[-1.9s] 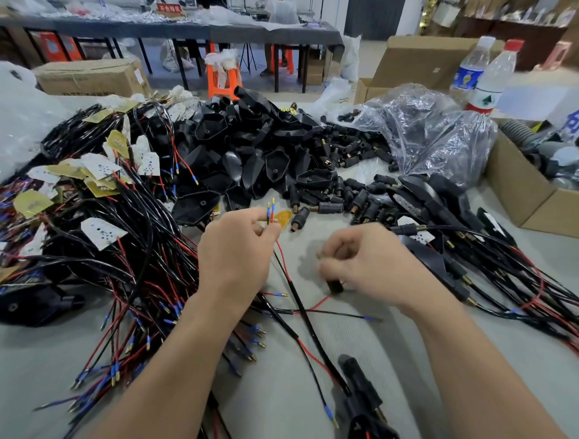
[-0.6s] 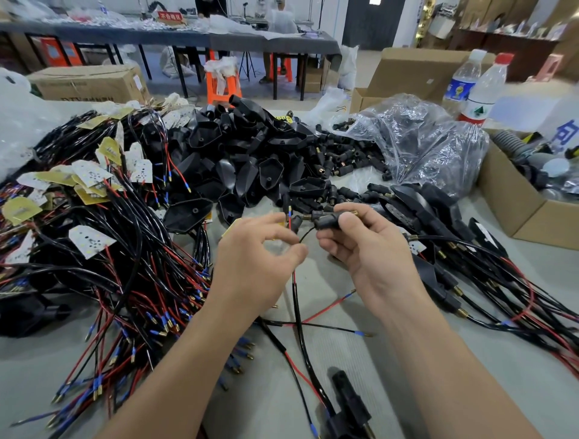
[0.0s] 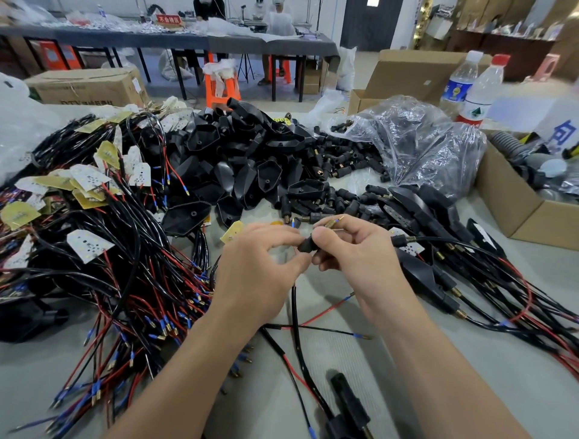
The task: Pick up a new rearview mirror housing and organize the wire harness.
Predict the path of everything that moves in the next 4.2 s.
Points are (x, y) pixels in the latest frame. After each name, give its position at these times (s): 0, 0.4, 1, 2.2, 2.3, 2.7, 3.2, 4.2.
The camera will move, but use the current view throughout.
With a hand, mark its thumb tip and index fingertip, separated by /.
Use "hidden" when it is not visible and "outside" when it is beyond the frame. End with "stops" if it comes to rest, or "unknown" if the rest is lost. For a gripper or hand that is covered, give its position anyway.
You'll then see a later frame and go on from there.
black cylindrical stem with brass thread: (310, 243) (317, 255) (303, 275) (267, 234) (267, 234) (271, 238) (282, 230) (288, 238)
black plastic mirror housing: (340, 430) (331, 427) (325, 431) (320, 431) (319, 431) (316, 432) (322, 425) (319, 423)
red and black wire harness with white LED board: (296, 335) (296, 335) (296, 339) (277, 339) (276, 340) (274, 342) (292, 337) (291, 338)
left hand: (310, 254)/(306, 234) (312, 265)/(315, 241) (308, 250)/(314, 244) (250, 213)/(255, 208) (251, 212)/(253, 209) (257, 215)/(259, 211) (266, 211)/(265, 213) (271, 216)/(287, 225)
right hand: (316, 228)/(310, 232) (353, 203)/(334, 222) (335, 207)/(313, 213) (305, 245)/(299, 242) (299, 249)/(301, 260) (298, 258)/(304, 272) (316, 245)/(323, 264) (303, 246)/(305, 262)

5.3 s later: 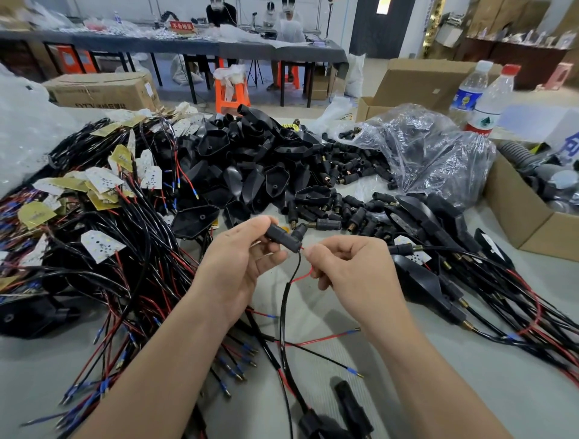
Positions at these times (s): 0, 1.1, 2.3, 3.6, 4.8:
black cylindrical stem with brass thread: (283, 239) (276, 235) (281, 236) (272, 268) (370, 234)
black plastic mirror housing: (315, 427) (327, 432) (336, 434) (332, 438) (283, 249)
red and black wire harness with white LED board: (282, 342) (309, 337) (325, 340) (305, 346) (327, 238)
left hand: (267, 218)/(282, 224) (259, 212)/(277, 220) (265, 212)/(284, 222) (262, 221)/(275, 214) (266, 241)/(277, 234)
right hand: (308, 246)/(307, 262) (303, 253)/(291, 268) (297, 259)/(287, 278) (269, 286)/(273, 293) (336, 236)/(339, 241)

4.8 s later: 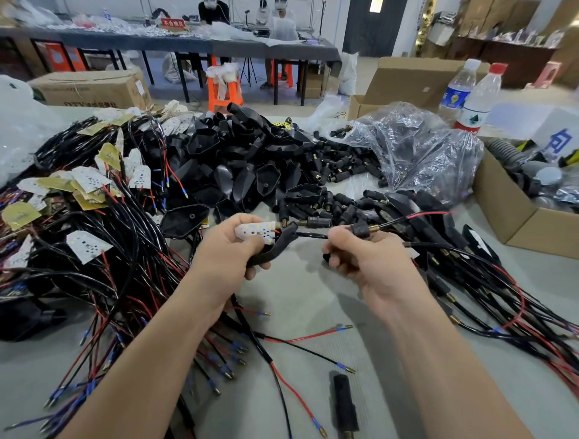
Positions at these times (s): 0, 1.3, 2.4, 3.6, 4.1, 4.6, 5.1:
black cylindrical stem with brass thread: (358, 231) (327, 239) (310, 236) (336, 226) (314, 228) (327, 232) (324, 233)
black plastic mirror housing: (273, 247) (280, 252) (275, 250) (292, 236) (278, 239) (289, 243) (282, 225)
red and black wire harness with white LED board: (317, 235) (371, 234) (362, 226) (382, 224) (369, 220) (380, 221) (345, 238)
left hand: (256, 239)/(267, 232) (268, 234)/(276, 237) (269, 228)/(270, 234) (273, 223)/(272, 216) (271, 224)/(282, 239) (280, 238)/(297, 235) (268, 220)/(275, 221)
right hand: (325, 234)/(328, 238) (313, 252)/(323, 232) (297, 245)/(298, 230) (321, 235)/(324, 220) (304, 236)/(298, 228) (330, 219)/(319, 235) (325, 242)/(317, 225)

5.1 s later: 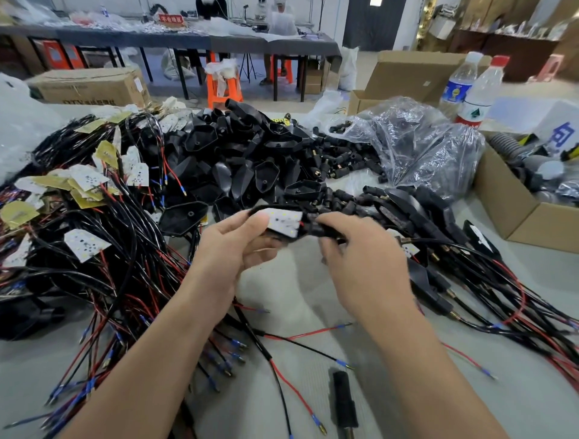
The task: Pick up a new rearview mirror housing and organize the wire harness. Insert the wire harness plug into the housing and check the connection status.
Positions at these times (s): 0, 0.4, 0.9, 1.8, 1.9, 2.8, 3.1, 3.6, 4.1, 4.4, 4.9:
black cylindrical stem with brass thread: (323, 230) (360, 231) (404, 232) stops
black plastic mirror housing: (280, 223) (361, 223) (355, 220) stops
red and black wire harness with white LED board: (344, 235) (457, 248) (463, 253) stops
red and black wire harness with white LED board: hidden hidden hidden (301, 231) (318, 236) (347, 224) (348, 224) (345, 223) (367, 218) (366, 222) (363, 224)
black plastic mirror housing: (182, 217) (182, 217) (182, 217) (182, 217) (182, 217) (189, 211) (218, 225) (274, 252) (288, 256) (289, 258) (292, 258)
left hand: (267, 217)/(274, 218) (270, 243)/(282, 237) (184, 240)/(165, 213) (306, 253)/(300, 189) (301, 260)/(309, 217) (182, 217)/(179, 191) (170, 218)/(179, 212) (271, 257)/(281, 249) (272, 248)/(289, 245) (273, 244)/(290, 247) (277, 240)/(289, 246)
right hand: (324, 239)/(316, 222) (376, 240)/(362, 213) (283, 272)/(273, 256) (301, 234)/(288, 247) (326, 221)/(314, 223) (341, 223)/(335, 225) (349, 217)/(341, 218) (348, 209)/(336, 211) (372, 209)/(361, 208) (372, 214)/(362, 213) (364, 218)/(359, 216)

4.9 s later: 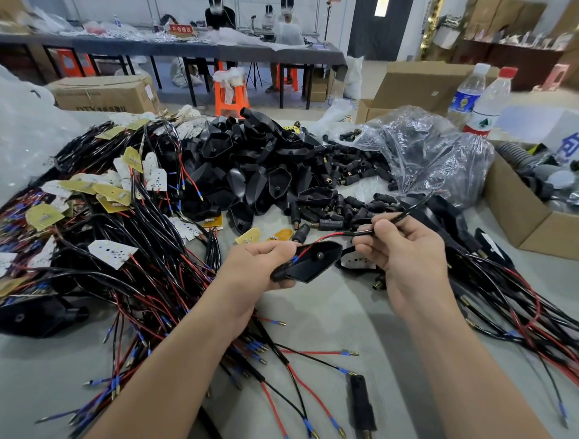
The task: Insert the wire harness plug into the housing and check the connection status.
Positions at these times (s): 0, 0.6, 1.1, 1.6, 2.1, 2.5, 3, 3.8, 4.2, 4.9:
red and black wire harness with white LED board: (376, 230) (365, 240) (359, 235) (353, 231) (294, 208) (297, 214) (321, 334) (323, 359) (324, 359) (352, 177)
black plastic mirror housing: (309, 262) (303, 248) (309, 250) (321, 238) (333, 218) (413, 199) (354, 221) (342, 228) (303, 250) (237, 204)
left hand: (292, 245)/(304, 250) (285, 235)/(295, 233) (288, 242)/(293, 236) (279, 248)/(284, 223) (238, 219)/(222, 202) (206, 216)/(188, 198) (281, 258)/(295, 241) (263, 199)/(289, 204) (292, 245)/(303, 224) (233, 213)/(227, 195)
right hand: (377, 224)/(372, 222) (364, 236)/(358, 232) (355, 232)/(351, 229) (345, 233)/(340, 230) (324, 250)/(325, 222) (421, 196)/(397, 189) (370, 212)/(335, 225) (348, 219)/(322, 230) (319, 239)/(304, 259) (386, 211)/(371, 204)

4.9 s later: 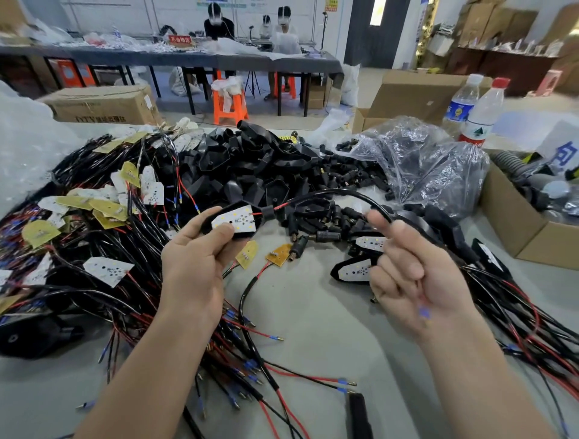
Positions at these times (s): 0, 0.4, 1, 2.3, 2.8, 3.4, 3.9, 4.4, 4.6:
red and black wire harness with white LED board: (348, 193) (387, 267) (323, 336) (265, 346) (265, 349) (264, 347) (263, 349) (269, 350) (282, 343)
black plastic mirror housing: (233, 221) (300, 312) (318, 435) (300, 424) (301, 426) (300, 424) (300, 425) stops
black cylindrical stem with brass thread: (298, 247) (298, 247) (298, 247) (319, 239) (304, 244) (315, 239) (306, 243) (300, 249) (319, 238)
left hand: (229, 228)/(224, 211) (276, 318)/(308, 289) (283, 251)/(299, 256) (262, 248)/(272, 243) (277, 254)/(283, 245) (279, 249)/(284, 246) (278, 252)/(282, 246) (298, 263)/(292, 246) (290, 268)/(291, 263)
right hand: (382, 227)/(368, 219) (407, 225)/(389, 218) (312, 291)/(279, 298) (334, 235)/(327, 230) (318, 239)/(311, 231) (324, 232)/(320, 226) (317, 242)/(313, 233) (305, 248)/(307, 236) (324, 237)/(328, 228)

